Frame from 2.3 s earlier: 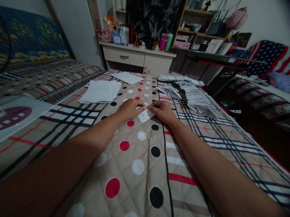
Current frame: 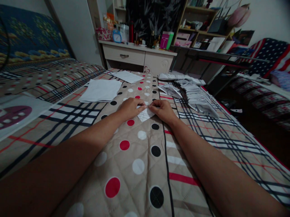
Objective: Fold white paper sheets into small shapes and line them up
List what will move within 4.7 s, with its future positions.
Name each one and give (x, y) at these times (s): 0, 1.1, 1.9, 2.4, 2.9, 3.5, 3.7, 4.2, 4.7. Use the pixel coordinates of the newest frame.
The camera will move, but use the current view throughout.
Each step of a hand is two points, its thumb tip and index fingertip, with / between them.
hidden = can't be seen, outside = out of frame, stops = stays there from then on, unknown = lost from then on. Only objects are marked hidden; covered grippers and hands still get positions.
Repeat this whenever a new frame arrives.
small folded white paper: (145, 114) (145, 114) (144, 113) (142, 109) (144, 104) (144, 114) (143, 112) (141, 107) (141, 108)
left hand: (146, 107)/(144, 108) (146, 106)/(145, 108) (148, 102)/(139, 109) (141, 96)/(132, 105) (119, 83)/(119, 94) (147, 101)/(142, 106) (147, 99)/(141, 106) (135, 91)/(128, 102) (134, 91)/(127, 101)
right hand: (150, 107)/(149, 110) (148, 107)/(149, 110) (149, 105)/(150, 109) (150, 105)/(151, 109) (155, 102)/(154, 105) (147, 107)/(148, 108) (147, 106)/(149, 110) (153, 101)/(159, 108) (150, 104)/(151, 105)

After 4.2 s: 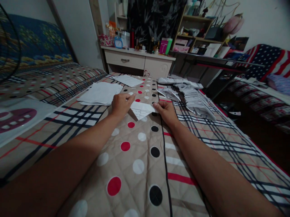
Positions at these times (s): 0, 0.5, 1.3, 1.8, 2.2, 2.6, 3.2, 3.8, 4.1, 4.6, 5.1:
small folded white paper: (141, 110) (141, 110) (145, 101) (144, 103) (145, 105) (146, 105) (146, 101) (147, 102) (146, 102) (149, 103) (148, 101)
left hand: (135, 95)/(129, 105) (134, 95)/(128, 105) (146, 97)/(142, 94) (145, 98)/(141, 95) (145, 99)/(142, 96) (146, 99)/(143, 97) (146, 103)/(140, 89) (142, 107)/(149, 101) (141, 110)/(146, 103) (142, 110)/(145, 110) (146, 110)/(145, 109)
right hand: (152, 104)/(159, 111) (150, 107)/(150, 108) (151, 106)/(153, 105) (146, 106)/(149, 108) (148, 106)/(150, 108) (150, 105)/(151, 108) (152, 106)/(152, 107) (154, 105)/(153, 106) (153, 105)/(152, 106) (152, 108)/(153, 108) (158, 98)/(155, 104)

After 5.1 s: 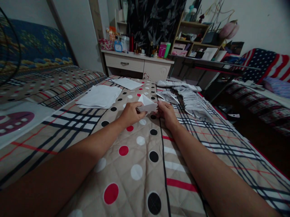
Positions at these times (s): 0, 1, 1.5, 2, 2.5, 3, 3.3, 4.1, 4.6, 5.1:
small folded white paper: (147, 104) (147, 112) (148, 115) (147, 114) (150, 118) (151, 119) (150, 114) (144, 108) (146, 113) (146, 113)
left hand: (145, 113)/(144, 112) (144, 109)/(147, 105) (145, 108)/(148, 105) (147, 108)/(147, 105) (152, 116)/(147, 116) (151, 115)/(147, 117) (146, 115)/(146, 113) (140, 103)/(139, 100) (146, 105)/(147, 104) (149, 113)/(148, 103)
right hand: (156, 102)/(154, 107) (149, 109)/(150, 106) (149, 108)/(153, 110) (147, 110)/(151, 111) (149, 107)/(151, 112) (151, 104)/(155, 114) (166, 96)/(158, 104) (150, 106)/(153, 109) (148, 106)/(150, 112) (149, 106)/(150, 112)

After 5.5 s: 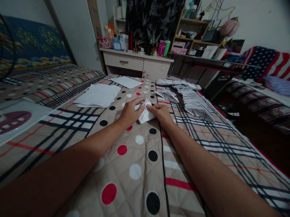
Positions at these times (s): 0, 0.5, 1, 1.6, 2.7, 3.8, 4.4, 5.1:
small folded white paper: (146, 113) (146, 114) (144, 116) (143, 118) (146, 112) (144, 110) (144, 111) (144, 113)
left hand: (144, 107)/(147, 100) (145, 108)/(150, 103) (147, 104)/(149, 104) (145, 108)/(144, 110) (148, 109)/(144, 109) (144, 111)/(143, 109) (142, 113)/(141, 113) (141, 111)/(141, 109)
right hand: (146, 105)/(152, 113) (146, 106)/(152, 112) (140, 113)/(145, 114) (145, 107)/(147, 115) (148, 103)/(150, 105) (144, 110)/(147, 111) (145, 111)/(149, 111) (147, 111)/(151, 114)

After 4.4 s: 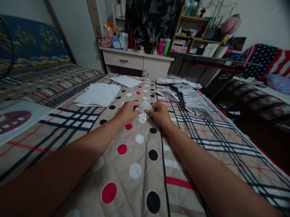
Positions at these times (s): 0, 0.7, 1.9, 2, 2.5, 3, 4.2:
small folded white paper: (144, 110) (144, 112) (143, 115) (143, 115) stops
left hand: (142, 112)/(141, 112) (141, 110)/(141, 108) (138, 114)/(142, 114) (137, 114)/(142, 114) (143, 119)/(145, 114) (141, 120)/(142, 118) (143, 112)/(141, 115)
right hand: (145, 110)/(149, 110) (147, 110)/(151, 113) (151, 115)/(147, 115) (151, 116)/(146, 115) (150, 116)/(145, 115) (151, 117)/(145, 120) (144, 115)/(148, 118)

